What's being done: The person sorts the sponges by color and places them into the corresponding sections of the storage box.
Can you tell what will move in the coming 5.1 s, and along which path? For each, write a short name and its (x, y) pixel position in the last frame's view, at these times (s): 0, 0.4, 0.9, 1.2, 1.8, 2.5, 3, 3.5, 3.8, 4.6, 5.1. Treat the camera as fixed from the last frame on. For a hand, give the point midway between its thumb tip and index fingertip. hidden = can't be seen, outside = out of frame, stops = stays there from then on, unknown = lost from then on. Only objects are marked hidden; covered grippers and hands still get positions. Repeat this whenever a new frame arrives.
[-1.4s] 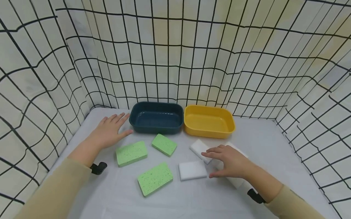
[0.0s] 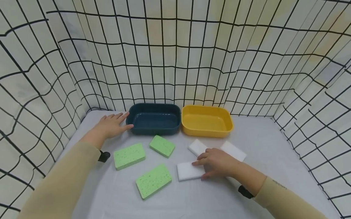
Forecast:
white rectangular sponge: (191, 171) (194, 163) (195, 155) (193, 151) (180, 132) (162, 118) (160, 121) stops
right hand: (190, 171) (193, 165) (195, 157) (192, 153) (180, 135) (161, 121) (158, 123) (157, 123) (158, 119) (171, 120) (197, 139)

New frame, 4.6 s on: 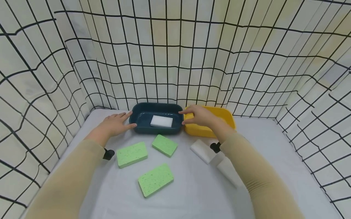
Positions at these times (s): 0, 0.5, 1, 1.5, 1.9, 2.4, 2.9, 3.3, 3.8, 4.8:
white rectangular sponge: (231, 173) (231, 173) (231, 173) (231, 173) (232, 171) (234, 167) (232, 157) (226, 147) (200, 130) (156, 118)
right hand: (174, 119) (199, 139) (220, 158) (223, 171) (224, 176) (226, 171) (227, 162) (222, 152) (197, 135) (155, 121)

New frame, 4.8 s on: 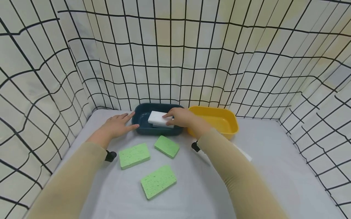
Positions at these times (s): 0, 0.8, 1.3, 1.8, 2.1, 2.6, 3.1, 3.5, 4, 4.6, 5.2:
white rectangular sponge: (160, 119) (149, 123) stops
white rectangular sponge: (203, 155) (203, 155) (203, 155) (203, 155) (203, 155) (203, 155) (203, 155) (203, 155) (207, 152) (207, 149) (204, 141)
right hand: (158, 121) (147, 125) (147, 122) (153, 118) (162, 120) (182, 131) (203, 144) (203, 153) (200, 157) (201, 153) (198, 145)

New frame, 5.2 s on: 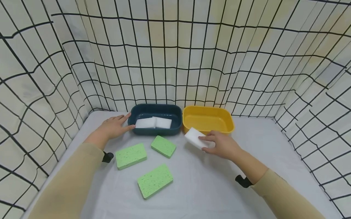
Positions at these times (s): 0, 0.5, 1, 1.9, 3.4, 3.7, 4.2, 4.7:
white rectangular sponge: (199, 140) (186, 122) (172, 115) (166, 119) stops
right hand: (193, 144) (182, 127) (168, 120) (161, 121) (191, 125) (208, 136) (224, 149) (229, 159)

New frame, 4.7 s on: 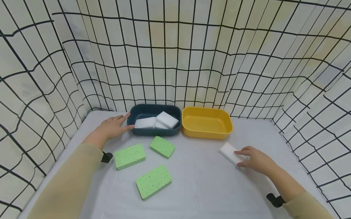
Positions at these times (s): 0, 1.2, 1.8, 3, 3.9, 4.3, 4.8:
white rectangular sponge: (233, 155) (225, 142) (189, 123) (149, 113) stops
right hand: (228, 160) (224, 147) (188, 129) (148, 116) (149, 113) (160, 113) (185, 114)

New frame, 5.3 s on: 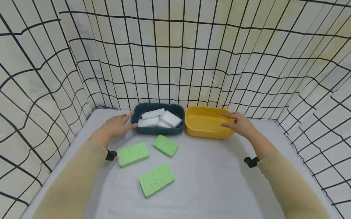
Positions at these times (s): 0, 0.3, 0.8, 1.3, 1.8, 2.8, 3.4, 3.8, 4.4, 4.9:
right hand: (214, 120) (220, 123) (225, 123) stops

